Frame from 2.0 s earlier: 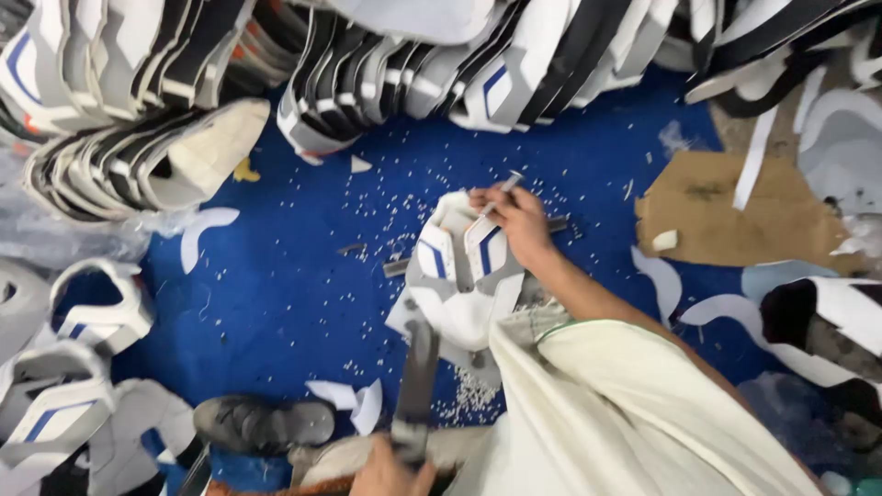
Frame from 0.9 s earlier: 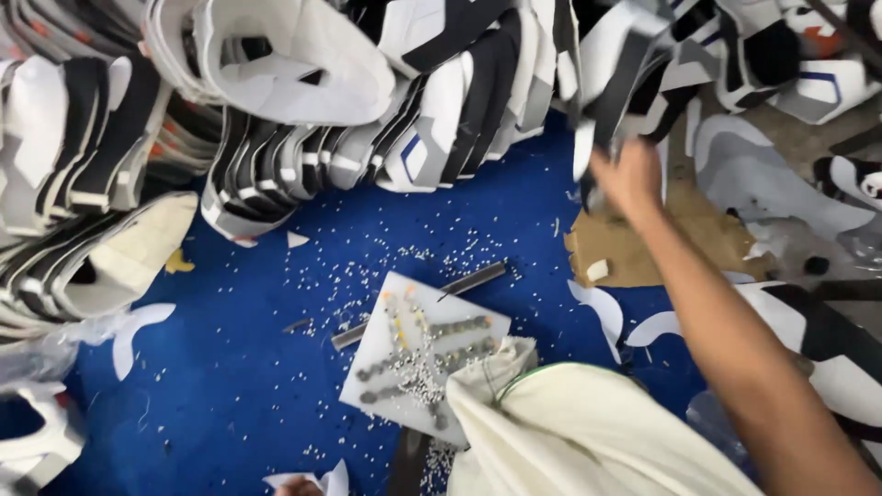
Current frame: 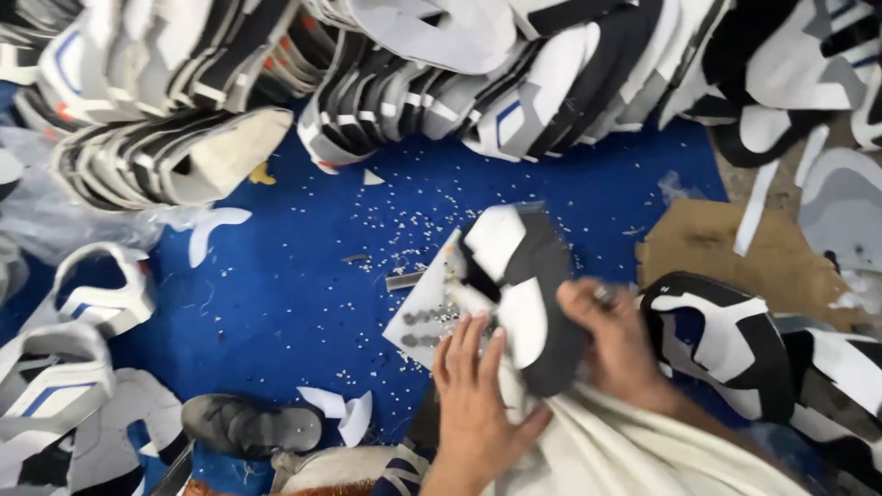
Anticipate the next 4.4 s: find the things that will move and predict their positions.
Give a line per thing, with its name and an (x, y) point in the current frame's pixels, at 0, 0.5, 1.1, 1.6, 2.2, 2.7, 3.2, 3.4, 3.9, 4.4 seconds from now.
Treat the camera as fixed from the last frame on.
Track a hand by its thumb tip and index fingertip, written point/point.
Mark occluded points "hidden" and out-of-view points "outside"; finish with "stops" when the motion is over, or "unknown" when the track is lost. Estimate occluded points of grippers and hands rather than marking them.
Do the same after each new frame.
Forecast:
small metal hole punch: (602, 296) (503, 226) (506, 260) (509, 280) (479, 279) (473, 307) (473, 279) (472, 280) (475, 263) (473, 254)
flat steel striking bar with taped grip: (426, 430) (426, 430) (426, 430) (426, 430) (419, 429) (396, 490) (385, 387) (372, 493) (379, 392) (399, 373)
black and white shoe upper: (524, 296) (443, 252) (463, 282) (463, 290) (463, 282) stops
left hand: (542, 399)/(498, 327) (401, 248)/(411, 216) (468, 363)/(478, 328) (476, 382)/(474, 345) outside/(388, 455) (455, 429)/(426, 417) (439, 436)/(402, 414) (433, 447)/(387, 435) (453, 415)/(395, 391) (452, 411)/(413, 389)
right hand: (568, 289)/(567, 303) (479, 243)/(467, 196) (513, 330)/(491, 304) (496, 288)/(489, 282) (472, 284)/(472, 284) (467, 311)/(456, 299) (467, 278)/(464, 284) (469, 284)/(464, 288) (471, 264)/(465, 271) (468, 260)/(459, 260)

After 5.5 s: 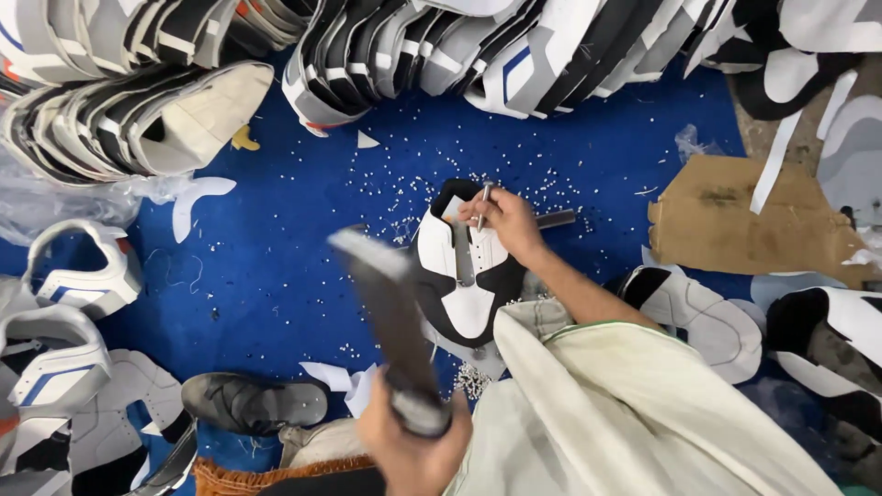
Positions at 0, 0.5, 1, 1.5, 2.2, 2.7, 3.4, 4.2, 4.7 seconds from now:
small metal hole punch: (484, 205) (501, 187) (445, 257) (448, 252) (446, 236) (448, 225) (436, 235) (440, 241) (629, 231)
flat steel striking bar with taped grip: (393, 331) (419, 313) outside (363, 372) (322, 418) (329, 396) (404, 371) (421, 294) (438, 393)
left hand: (461, 394)/(414, 371) (450, 383)/(424, 371) (425, 470)/(384, 479) (432, 424)/(396, 412) (423, 409)/(361, 405) (434, 401)/(393, 385) (436, 368)/(415, 357) (430, 350)/(409, 346) (421, 409)/(380, 377)
right hand: (480, 200)/(475, 207) (487, 199)/(484, 199) (441, 268)/(438, 268) (443, 254)/(437, 255) (441, 241)/(435, 242) (443, 233)/(436, 235) (438, 242)/(429, 236) (443, 245)/(434, 227) (617, 241)/(607, 229)

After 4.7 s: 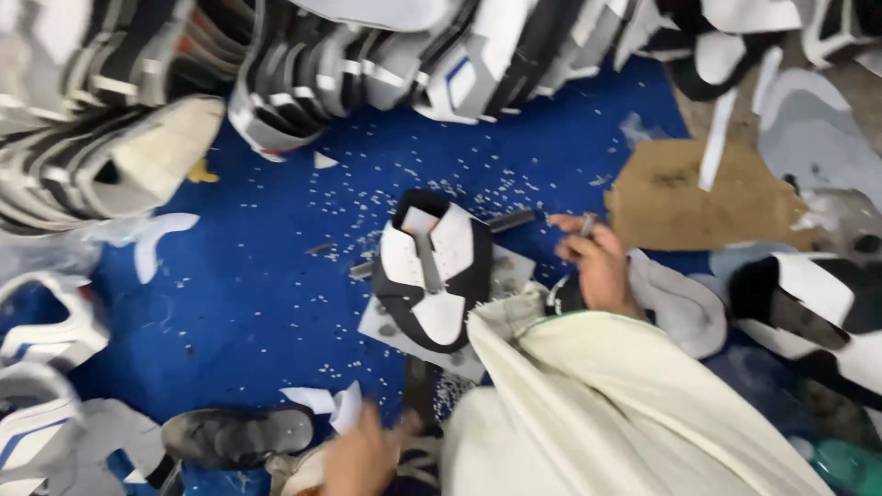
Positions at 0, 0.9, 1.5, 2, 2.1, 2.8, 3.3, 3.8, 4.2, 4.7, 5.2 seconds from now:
small metal hole punch: (586, 227) (519, 227) (459, 227) hidden hidden hidden (542, 251) (517, 250) (497, 250) (474, 250) (455, 265)
black and white shoe upper: (661, 303) (592, 277) (402, 276) (440, 282) (432, 282) (449, 240) (449, 240) (456, 274) (454, 261) (450, 271) (450, 271)
white square cutting board: (445, 296) (445, 296) (445, 296) (445, 296) (445, 296) (463, 300) (459, 298) stops
left hand: (411, 430)/(368, 403) (339, 353)/(363, 343) (355, 284)/(347, 259) (435, 368)/(441, 330) (434, 371)/(427, 324) (423, 286)/(378, 261) (432, 290)/(372, 253) (422, 345)/(435, 311) (428, 327)/(454, 311) (456, 446)/(413, 383) (443, 457)/(399, 412)
right hand: (576, 238)/(566, 228) (565, 304)/(574, 279) (450, 250)/(419, 203) (498, 336)/(473, 296) (518, 307)/(485, 288) (545, 245)/(520, 215) (525, 259)/(524, 213) (505, 310)/(487, 282) (501, 322)/(485, 295) (470, 259)/(463, 256) (452, 268)/(450, 272)

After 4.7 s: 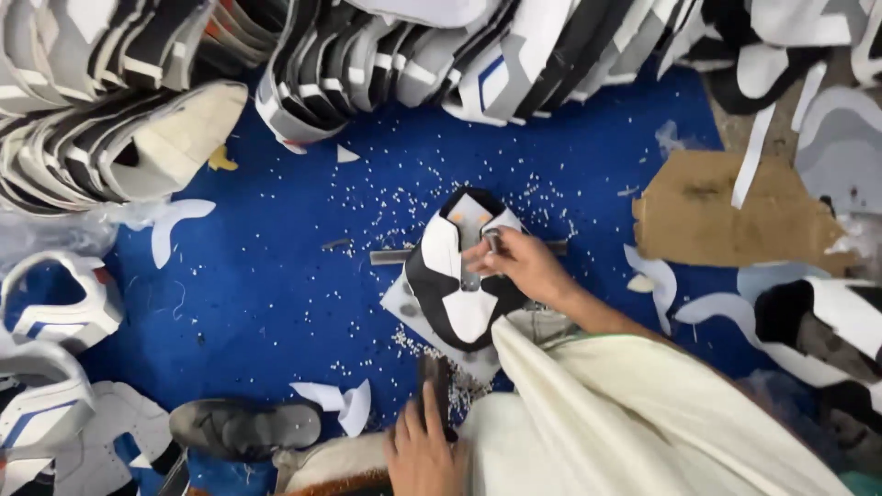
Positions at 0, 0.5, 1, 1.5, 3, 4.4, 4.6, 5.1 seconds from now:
small metal hole punch: (492, 244) (471, 258) (474, 252) (477, 247) (475, 242) (446, 244) (442, 250) (446, 256)
flat steel striking bar with taped grip: (433, 400) (416, 392) (460, 335) (348, 409) (448, 315) (379, 357) (272, 479) (395, 347)
left hand: (461, 440)/(422, 375) (446, 449)/(404, 402) (469, 397)/(437, 373) (444, 447)/(409, 435) (466, 371)/(443, 361) (435, 407)/(409, 404) (402, 458)/(360, 446) (440, 399)/(412, 398)
right hand: (488, 254)/(481, 249) (469, 261)/(466, 265) (472, 295)/(456, 283) (472, 256)/(466, 258) (479, 249)/(467, 242) (446, 246)/(441, 250) (439, 259)/(436, 262) (444, 267)/(435, 266)

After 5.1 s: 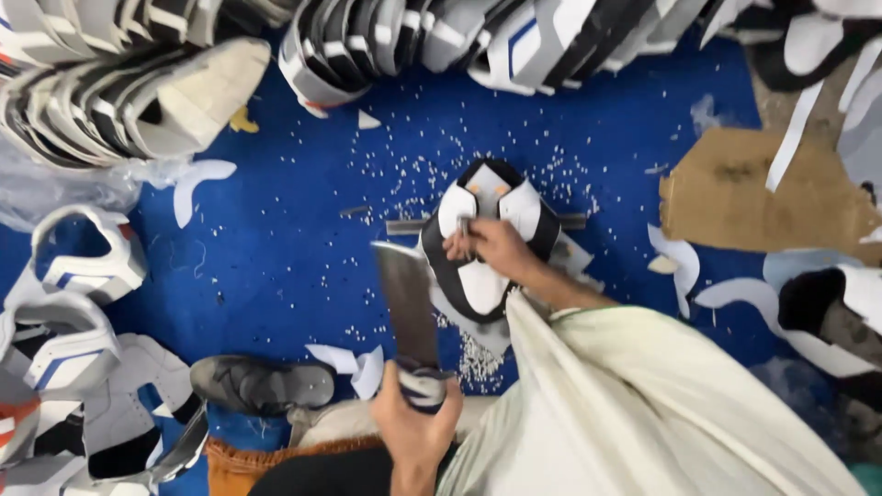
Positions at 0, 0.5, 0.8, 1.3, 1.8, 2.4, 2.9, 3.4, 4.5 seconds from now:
small metal hole punch: (464, 234) (471, 232) (467, 224) (464, 221) (464, 208) (467, 188) (560, 172) outside (563, 296)
flat steel striking bar with taped grip: (411, 324) (437, 307) (396, 435) (413, 380) (386, 441) (359, 476) (416, 405) (453, 371) (453, 371)
black and white shoe upper: (488, 240) (488, 240) (488, 240) (488, 240) (488, 240) (488, 240) (488, 240) (515, 237) hidden
left hand: (453, 378)/(425, 375) (461, 360)/(436, 349) (442, 375)/(414, 368) (449, 353)/(413, 343) (445, 366)/(411, 363) (431, 424)/(380, 411) (427, 428)/(386, 401) (458, 240)/(429, 224) (487, 336)/(474, 290)
right hand: (462, 245)/(452, 244) (477, 244)/(456, 232) (460, 223)/(457, 221) (466, 225)/(454, 224) (461, 214)/(460, 217) (463, 194)/(461, 194) (561, 163)/(551, 170) outside (552, 309)/(540, 308)

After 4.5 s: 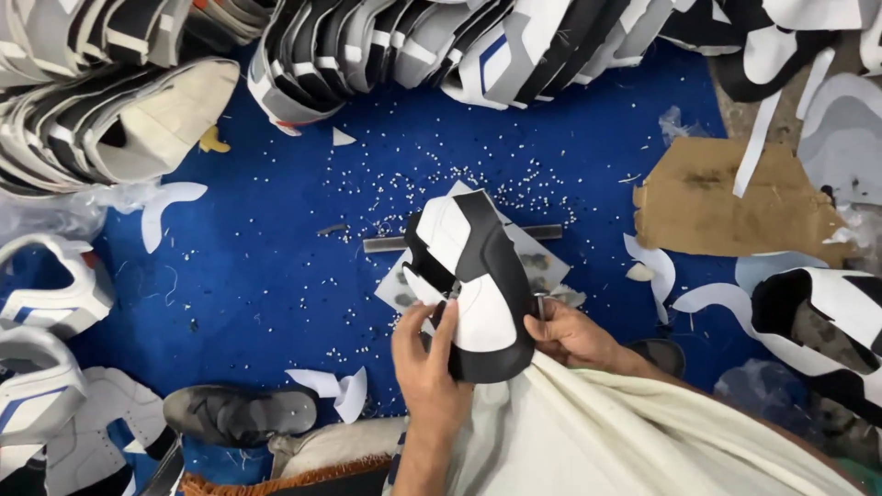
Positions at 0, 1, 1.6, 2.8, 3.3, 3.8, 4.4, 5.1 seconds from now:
small metal hole punch: (540, 307) (557, 318) hidden (474, 236) (469, 257) (472, 227) (480, 240) (484, 212)
flat steel striking bar with taped grip: (432, 388) (432, 388) (432, 388) (424, 379) (342, 403) (401, 336) (447, 318) (425, 325)
black and white shoe upper: (471, 285) (470, 300) (451, 177) (465, 251) stops
left hand: (464, 351)/(450, 305) (464, 351)/(460, 315) (417, 221)/(431, 191) (433, 455)/(388, 395) (448, 435)/(388, 405) (446, 393)/(418, 386) (465, 386)/(435, 367) (468, 385)/(434, 374)
right hand: (530, 321)/(517, 321) (539, 343)/(528, 331) (511, 177)/(480, 150) (468, 250)/(467, 253) (466, 265)/(454, 255) (467, 231)/(463, 232) (477, 251)/(466, 245) (476, 209)/(470, 208)

